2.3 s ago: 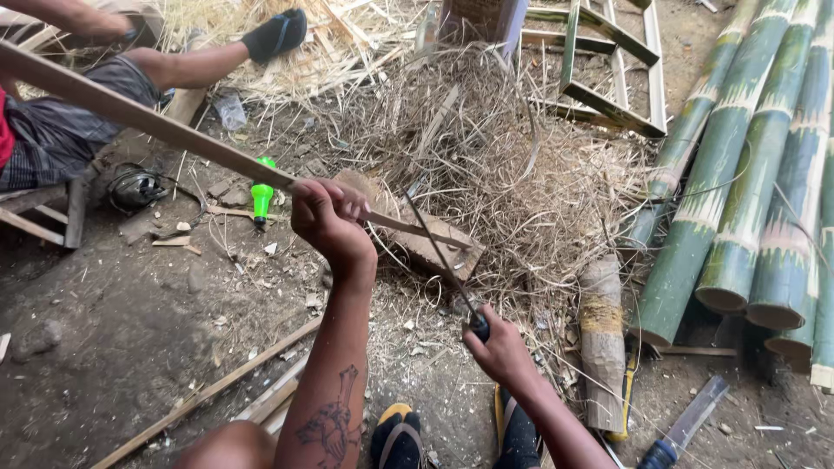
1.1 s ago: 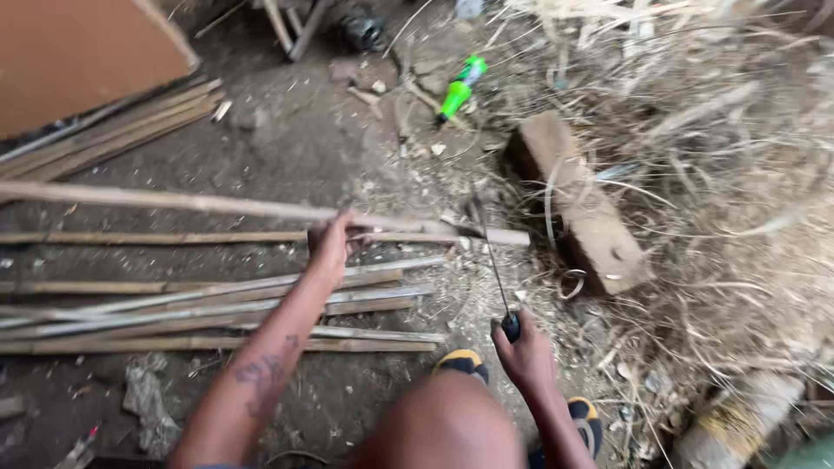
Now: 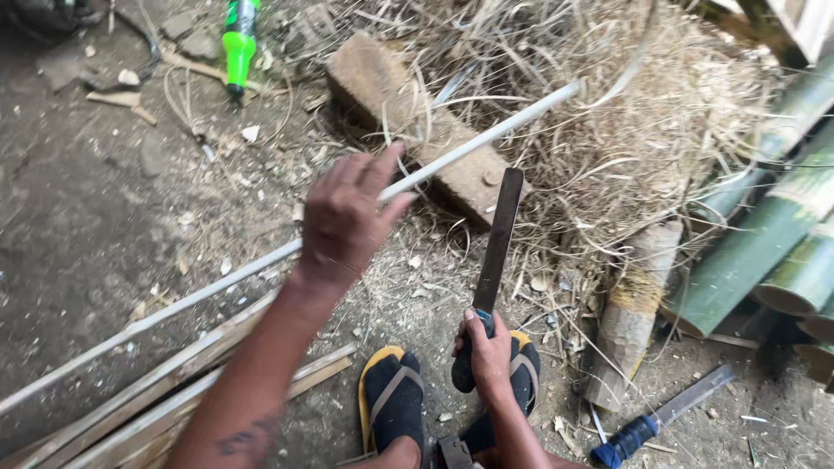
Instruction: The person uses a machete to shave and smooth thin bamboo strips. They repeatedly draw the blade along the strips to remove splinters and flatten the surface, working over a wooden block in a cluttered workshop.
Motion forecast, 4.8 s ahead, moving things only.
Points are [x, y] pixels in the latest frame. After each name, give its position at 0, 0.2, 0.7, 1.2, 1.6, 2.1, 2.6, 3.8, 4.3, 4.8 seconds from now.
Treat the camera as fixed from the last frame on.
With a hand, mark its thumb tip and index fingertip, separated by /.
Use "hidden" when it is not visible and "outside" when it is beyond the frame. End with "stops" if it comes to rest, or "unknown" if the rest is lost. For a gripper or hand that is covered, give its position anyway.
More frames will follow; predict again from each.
machete with dark and blue handle: [493, 271] [505, 281] [501, 278] [506, 292] [495, 264] [425, 286] [494, 236] [486, 238] [548, 240] [476, 242]
long thin bamboo strip: [300, 244] [418, 230] [433, 215] [461, 265] [440, 252] [377, 281] [397, 268] [412, 256] [459, 261] [456, 245]
left hand: [399, 206]/[385, 168] [374, 232]/[363, 186] [328, 259]/[328, 252] [377, 319]/[364, 308] [415, 255]/[404, 235] [359, 292]/[351, 293] [349, 303]/[343, 309] [297, 357]/[285, 364] [416, 278]/[405, 272] [386, 285]/[382, 283]
right hand: [468, 315]/[470, 324] [483, 314]/[488, 325] [483, 314]/[487, 322] [487, 328]/[491, 333] [499, 322]/[522, 322] [463, 318]/[488, 320] [502, 289]/[526, 293] [499, 281]/[514, 297] [576, 268]/[607, 273] [502, 279]/[521, 280]

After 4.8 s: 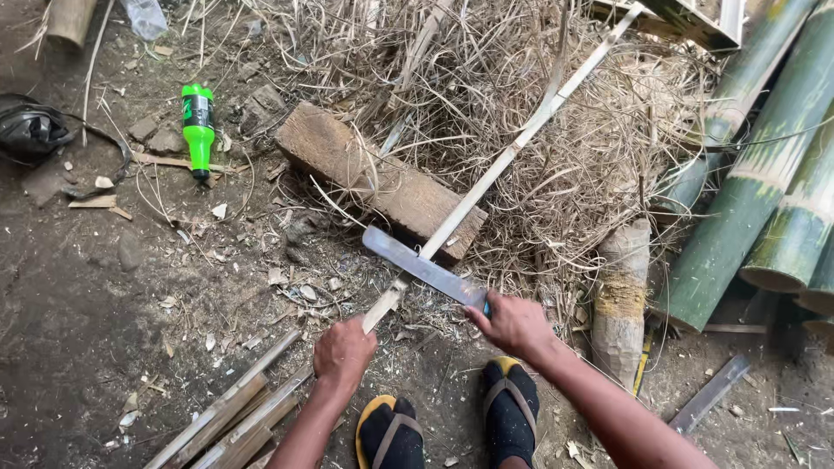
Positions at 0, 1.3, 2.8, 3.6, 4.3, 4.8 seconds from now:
machete with dark and blue handle: [437, 276] [421, 311] [445, 269] [453, 258] [444, 262] [480, 236]
long thin bamboo strip: [397, 288] [391, 288] [375, 294] [372, 298] [352, 301] [329, 325]
left hand: [358, 333]/[355, 332] [354, 337]/[347, 336] [352, 327]/[345, 326] [356, 327]/[344, 332] [318, 345]/[312, 349] [284, 363]/[282, 358]
right hand: [465, 309]/[490, 305] [473, 325]/[490, 302] [472, 308]/[495, 307] [482, 294]/[498, 293] [469, 304]/[494, 304] [502, 262]/[527, 265]

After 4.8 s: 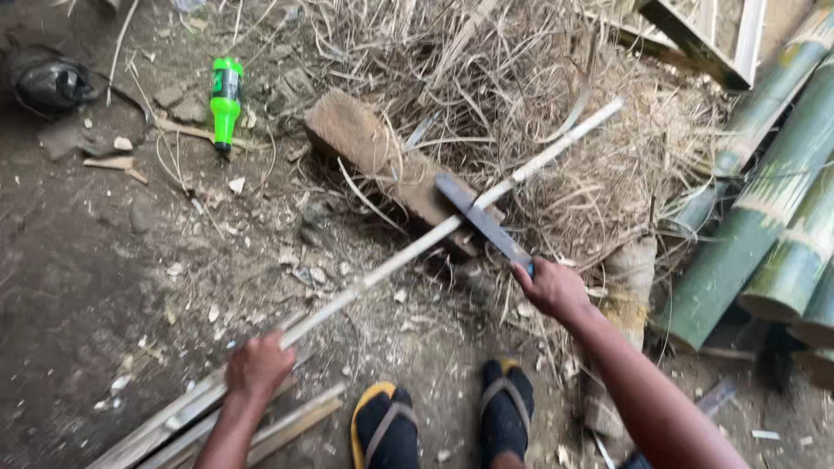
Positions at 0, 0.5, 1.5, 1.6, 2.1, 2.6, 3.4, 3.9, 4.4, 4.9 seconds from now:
machete with dark and blue handle: [493, 232] [431, 285] [478, 234] [453, 243] [426, 274] [493, 222] [495, 232] [445, 276] [441, 281] [553, 216]
long thin bamboo strip: [332, 307] [342, 309] [310, 325] [309, 329] [324, 322] [304, 318] [278, 353] [302, 350] [309, 343] [279, 357]
left hand: [285, 340]/[282, 336] [351, 299]/[340, 302] [290, 341]/[287, 347] [302, 334]/[294, 337] [307, 338]/[301, 352] [345, 308]/[335, 299] [300, 346]/[285, 340] [325, 328]/[328, 317] [342, 322]/[341, 322] [300, 350]/[299, 342]
right hand: [513, 258]/[535, 264] [479, 290]/[506, 289] [490, 284]/[516, 291] [482, 282]/[500, 310] [466, 301]/[482, 295] [504, 267]/[524, 294] [499, 279]/[521, 289] [499, 293]/[517, 290] [487, 314]/[509, 317] [556, 263]/[566, 279]

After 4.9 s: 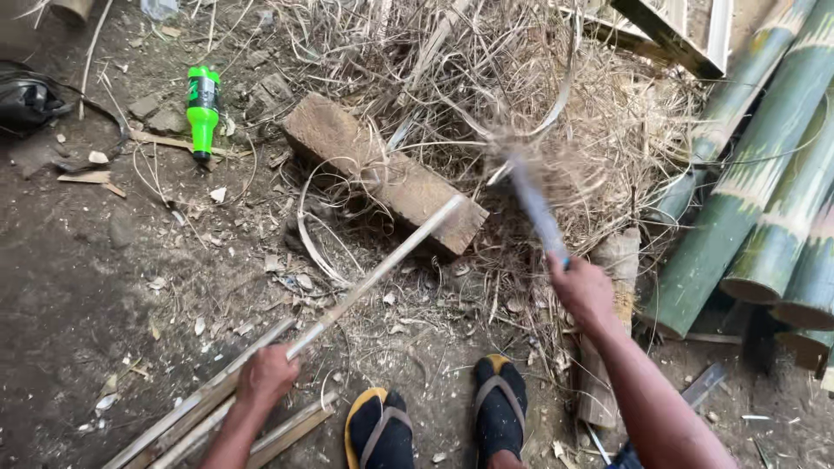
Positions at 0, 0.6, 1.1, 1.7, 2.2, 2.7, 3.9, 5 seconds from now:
machete with dark and blue handle: [540, 216] [523, 281] [520, 253] [483, 248] [493, 244] [417, 303] [517, 204] [422, 285]
long thin bamboo strip: [271, 367] [357, 275] [379, 262] [392, 271] [380, 298] [388, 287] [388, 277] [378, 284]
left hand: [293, 360]/[291, 351] [349, 337]/[329, 291] [357, 292]/[346, 286] [398, 276]/[390, 265] [350, 338]/[352, 347] [364, 310]/[361, 311] [331, 346]/[319, 344] [342, 320]/[336, 326]
right hand: [545, 263]/[555, 279] [519, 291]/[513, 313] [511, 283]/[514, 304] [487, 317]/[504, 319] [518, 302]/[538, 287] [459, 339]/[481, 322] [534, 248]/[553, 254] [471, 328]/[486, 316]

